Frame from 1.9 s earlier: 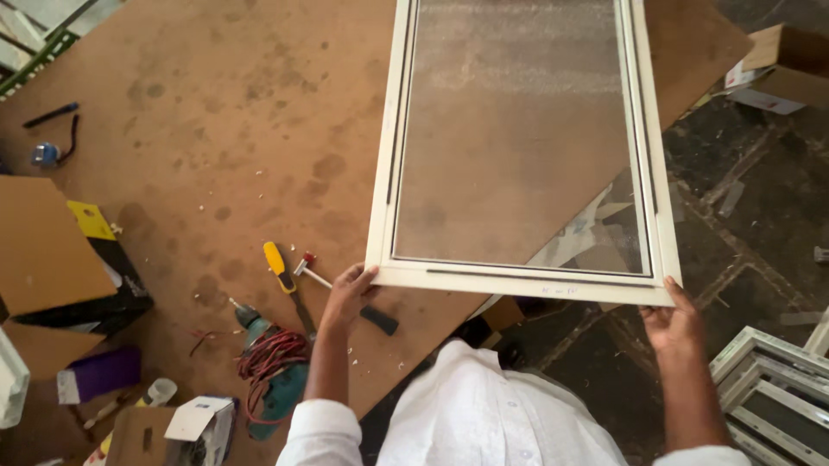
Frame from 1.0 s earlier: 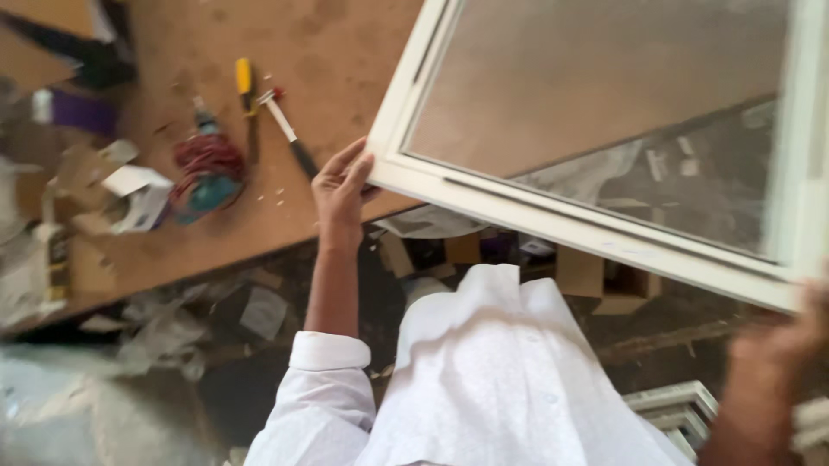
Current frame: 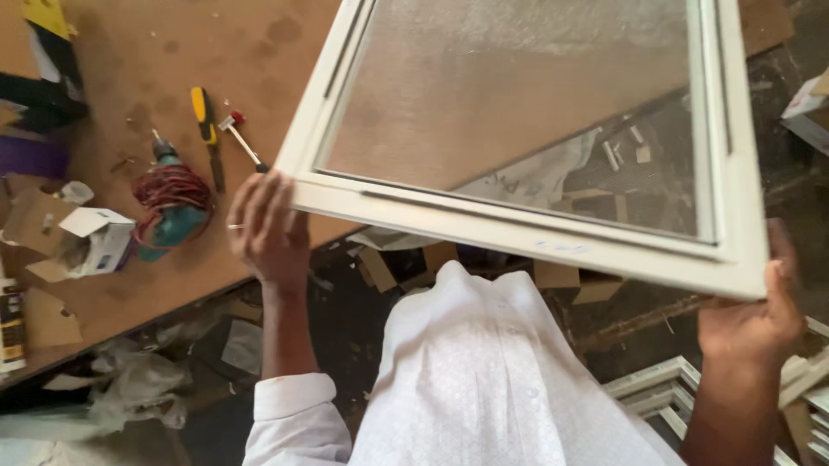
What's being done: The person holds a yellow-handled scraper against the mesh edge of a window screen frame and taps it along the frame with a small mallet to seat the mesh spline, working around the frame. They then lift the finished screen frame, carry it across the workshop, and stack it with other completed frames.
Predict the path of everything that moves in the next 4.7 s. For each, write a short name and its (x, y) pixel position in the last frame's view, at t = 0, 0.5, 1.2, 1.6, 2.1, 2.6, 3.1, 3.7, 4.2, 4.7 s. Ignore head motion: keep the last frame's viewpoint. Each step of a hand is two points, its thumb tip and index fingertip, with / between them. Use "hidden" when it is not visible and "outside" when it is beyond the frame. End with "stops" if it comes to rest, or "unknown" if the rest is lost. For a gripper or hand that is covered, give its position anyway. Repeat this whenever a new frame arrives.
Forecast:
white window screen frame with mesh: (531, 71) (437, 36) (354, 25) (362, 65) (469, 35) (483, 40) outside (535, 64) (518, 12) outside
left hand: (305, 192)/(287, 175) (346, 240)/(348, 193) (332, 288)/(282, 222) (284, 325)/(278, 302) (210, 258)/(230, 233) (254, 171)/(299, 146) (249, 121)/(305, 105) (364, 240)/(353, 210) (327, 182)/(302, 151) (238, 47)/(210, 25)
right hand: (764, 274)/(760, 240) (546, 259)/(528, 226) (575, 94)/(530, 98) (549, 108)/(541, 110) (580, 141)/(581, 150) (671, 36)/(616, 53) outside (624, 121)/(614, 122) outside (505, 21)/(498, 51)

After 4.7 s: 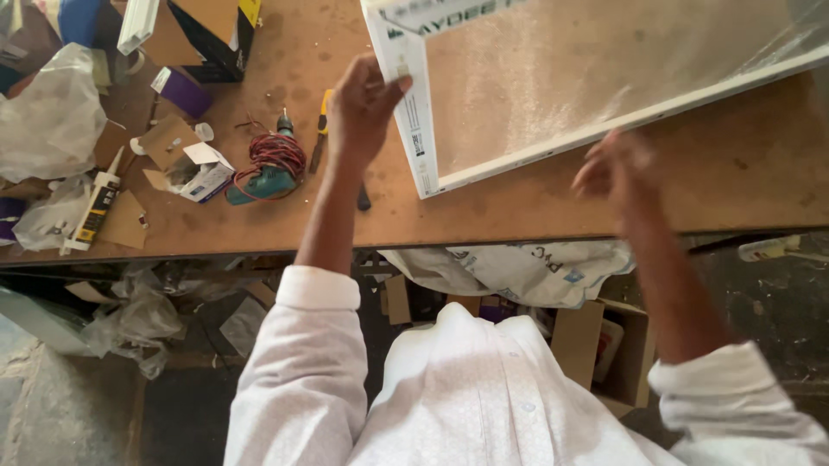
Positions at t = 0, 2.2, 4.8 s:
white window screen frame with mesh: (602, 71) outside outside
left hand: (406, 81)/(393, 60) outside outside
right hand: (616, 134)/(599, 155) outside unknown

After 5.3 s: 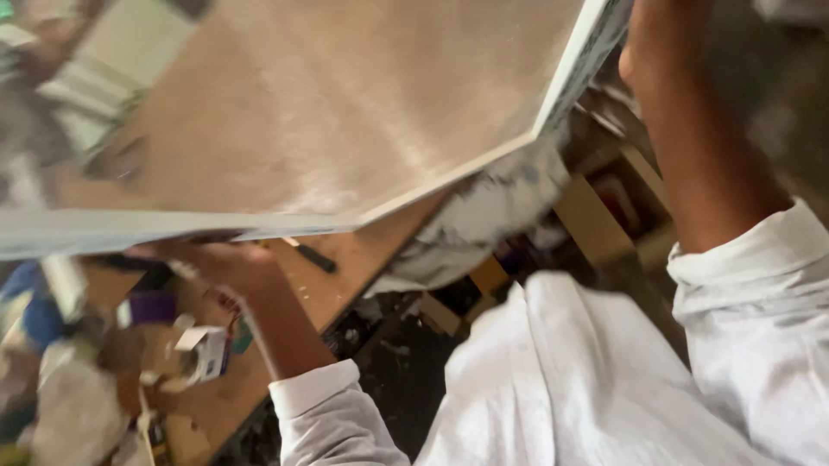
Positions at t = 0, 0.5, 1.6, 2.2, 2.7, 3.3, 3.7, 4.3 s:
white window screen frame with mesh: (330, 91) (573, 265) outside outside outside outside outside hidden
left hand: (144, 245)/(138, 216) (356, 241)/(346, 209) outside outside outside outside outside unknown

